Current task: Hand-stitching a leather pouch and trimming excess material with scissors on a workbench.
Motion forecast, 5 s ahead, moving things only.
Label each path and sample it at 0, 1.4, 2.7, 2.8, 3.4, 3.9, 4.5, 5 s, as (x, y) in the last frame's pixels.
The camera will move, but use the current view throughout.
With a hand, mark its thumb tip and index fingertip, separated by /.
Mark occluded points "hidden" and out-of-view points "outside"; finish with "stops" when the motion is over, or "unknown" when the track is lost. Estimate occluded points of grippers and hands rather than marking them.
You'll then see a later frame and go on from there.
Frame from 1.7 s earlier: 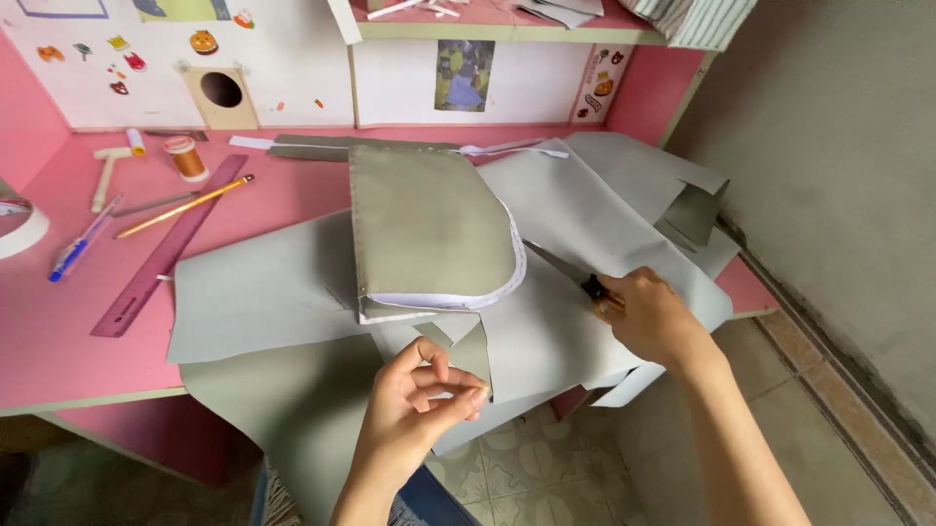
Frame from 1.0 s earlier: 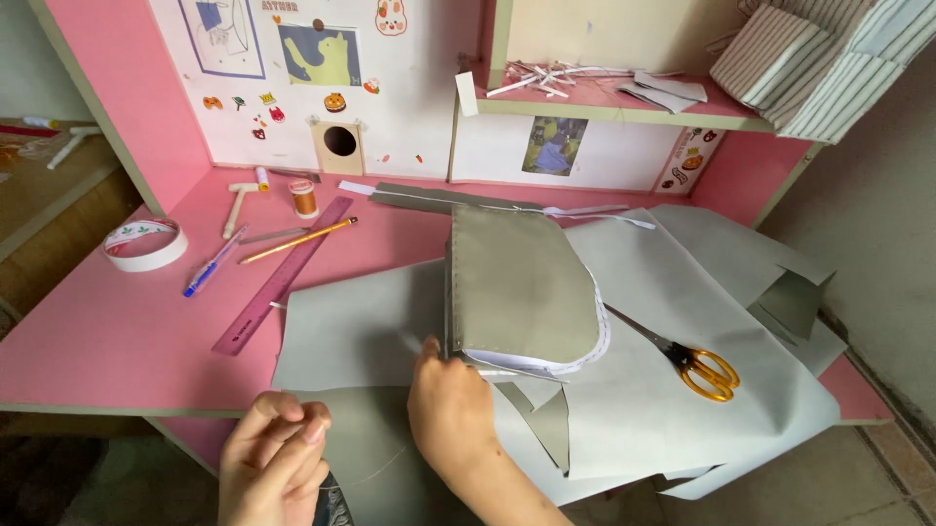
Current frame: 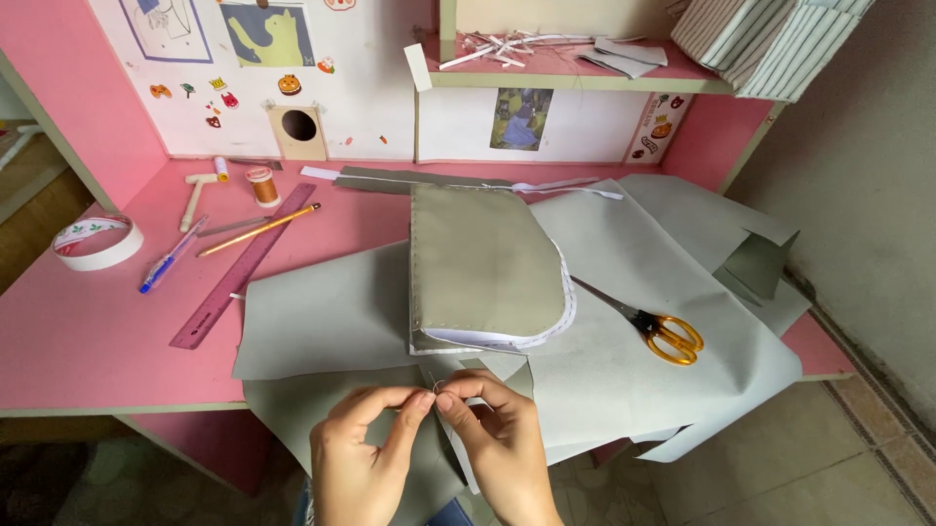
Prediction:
olive-grey leather pouch: (484, 267) (489, 268) (506, 275) (509, 276) (508, 287) (506, 282) (518, 272) (517, 272)
sewing needle with thread: (436, 390) hidden (560, 332) (561, 333) (564, 340) hidden hidden hidden
left hand: (422, 396)/(424, 396) (494, 351)/(495, 350) (477, 362)/(480, 362) (477, 365)/(480, 369) (488, 377)/(481, 384) (508, 356)/(508, 329) (519, 346)/(517, 339) (502, 345)/(502, 332)
right hand: (439, 397)/(436, 401) (526, 359)/(527, 337) (554, 366)/(545, 348) (541, 372)/(542, 336) (544, 380)/(545, 362) (564, 379)/(570, 356) (569, 329)/(569, 335) (636, 313)/(617, 312)

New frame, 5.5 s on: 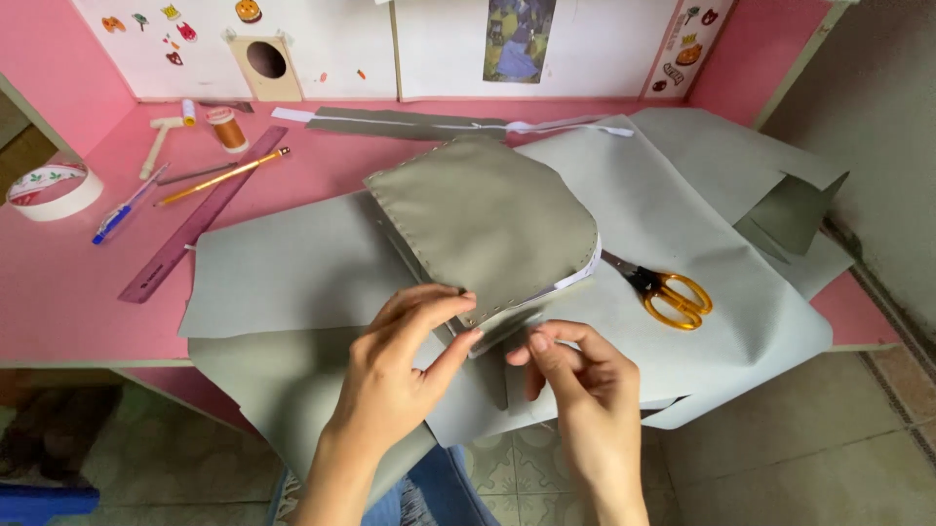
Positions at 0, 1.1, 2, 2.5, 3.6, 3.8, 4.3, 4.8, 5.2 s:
olive-grey leather pouch: (486, 232) (480, 239) (481, 233) (482, 234) (473, 231) (473, 234) (457, 229) (449, 229) (440, 229)
sewing needle with thread: (532, 329) (473, 335) (464, 332) (467, 333) (481, 323) (485, 312) (464, 306) (452, 318) (445, 315)
left hand: (472, 329)/(469, 304) (448, 326)/(460, 325) (447, 327)/(454, 324) (451, 325)/(456, 325) (442, 321)/(449, 321) (441, 324)/(449, 323) (435, 320)/(444, 326) stops
right hand: (536, 339)/(529, 337) (478, 353)/(461, 346) (471, 339)/(451, 338) (478, 344)/(466, 339) (500, 348)/(491, 326) (509, 339)/(496, 314) (485, 284)/(472, 294) (458, 286)/(456, 308) (444, 279)/(448, 305)

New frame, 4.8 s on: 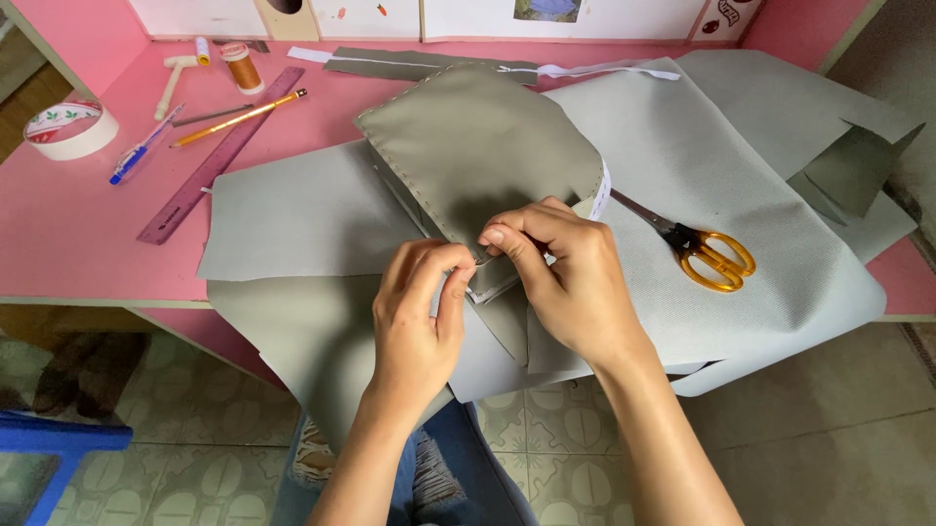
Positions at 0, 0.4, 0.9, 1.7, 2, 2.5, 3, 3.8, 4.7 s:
olive-grey leather pouch: (481, 162) (472, 162) (462, 161) (462, 163) (449, 161) (443, 159) (459, 160) (476, 157) (471, 150)
sewing needle with thread: (484, 256) (476, 252) (474, 242) (472, 246) (470, 249) (469, 236) (483, 248) (484, 240) (477, 241)
left hand: (465, 260)/(471, 269) (462, 260)/(471, 269) (465, 263)/(472, 267) (464, 265)/(468, 269) (464, 264)/(469, 270) (458, 271)/(452, 257) (472, 242)/(472, 246) (463, 221)/(479, 236) (465, 225)/(478, 240)
right hand: (490, 223)/(487, 248) (475, 215)/(478, 245) (470, 221)/(471, 253) (467, 225)/(447, 220) (463, 232)/(438, 231) (535, 195)/(516, 181) (520, 248)/(522, 240) (509, 244)/(496, 236) (493, 246)/(481, 246)

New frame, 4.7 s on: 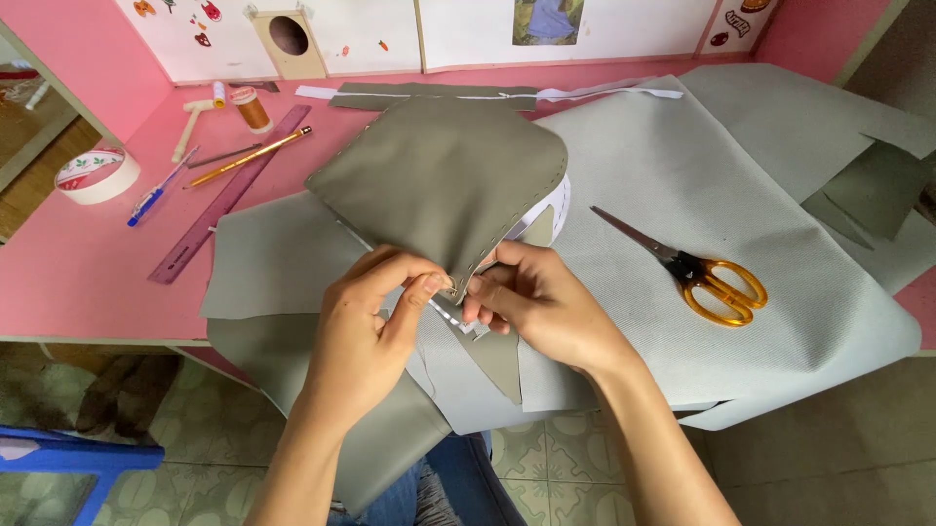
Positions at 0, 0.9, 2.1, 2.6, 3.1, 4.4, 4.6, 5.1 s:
olive-grey leather pouch: (442, 193) (445, 195) (413, 199) (396, 214) (378, 223) (361, 218) (347, 221) (350, 220)
sewing needle with thread: (448, 286) (454, 287) (455, 285) (499, 296) (490, 293) (767, 374) (753, 363) (421, 323)
left hand: (432, 271)/(448, 285) (434, 267)/(450, 283) (450, 297)/(436, 258) (452, 305)/(458, 309) (430, 318)/(446, 317) (393, 327)/(400, 326) (377, 322)/(376, 320) (383, 319)/(384, 319)
right hand: (471, 287)/(459, 287) (470, 285)/(475, 305) (474, 289)/(470, 290) (527, 298)/(520, 300) (523, 301)/(508, 297) (791, 386)/(758, 378) (761, 370)/(756, 327) (434, 332)/(419, 340)

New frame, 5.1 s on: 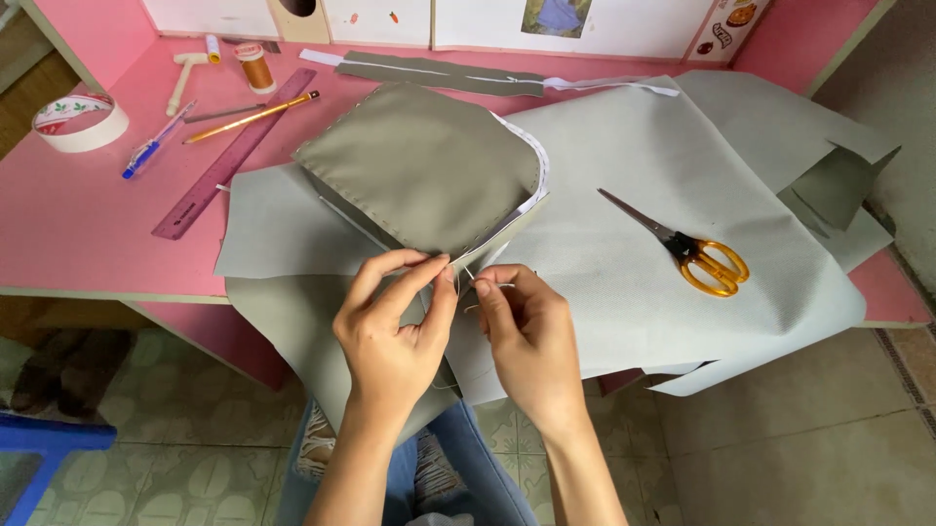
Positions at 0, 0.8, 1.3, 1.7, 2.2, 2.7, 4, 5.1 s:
sewing needle with thread: (471, 276) (452, 288) stops
right hand: (485, 284)/(470, 291) (464, 294)/(446, 301) (460, 295)/(444, 298) (461, 294)/(445, 298) (460, 294)/(443, 298) (460, 297)/(440, 291) (458, 297)/(440, 283) (462, 290)/(443, 284)

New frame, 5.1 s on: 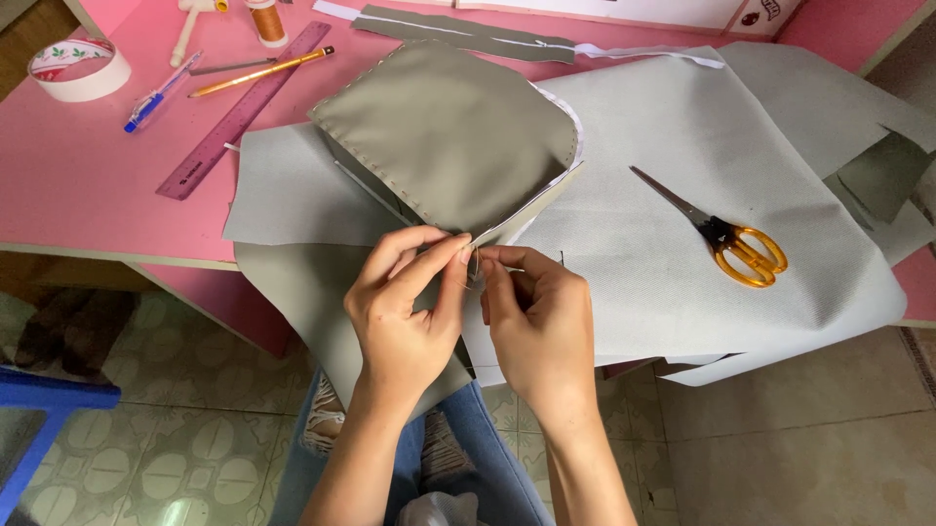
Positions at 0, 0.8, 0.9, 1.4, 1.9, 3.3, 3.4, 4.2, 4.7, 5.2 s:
olive-grey leather pouch: (446, 142) (449, 138) (452, 136) (461, 132) (461, 130) (503, 133) (506, 133) (521, 137) stops
sewing needle with thread: (478, 260) (470, 273) (469, 270) (466, 266) (457, 260) hidden hidden hidden hidden hidden
left hand: (458, 245)/(472, 240) (455, 253)/(465, 248) (457, 252)/(465, 246) (447, 251)/(465, 248) (442, 249)/(459, 237) (409, 232)/(427, 229) stops
right hand: (492, 267)/(470, 260) (479, 259)/(462, 276) (478, 261)/(461, 277) (471, 259)/(461, 273) (457, 262)/(456, 271) (470, 229)/(463, 216) (476, 231)/(469, 225) (462, 239)/(459, 244) (466, 250)/(449, 262) (473, 237)/(486, 262)

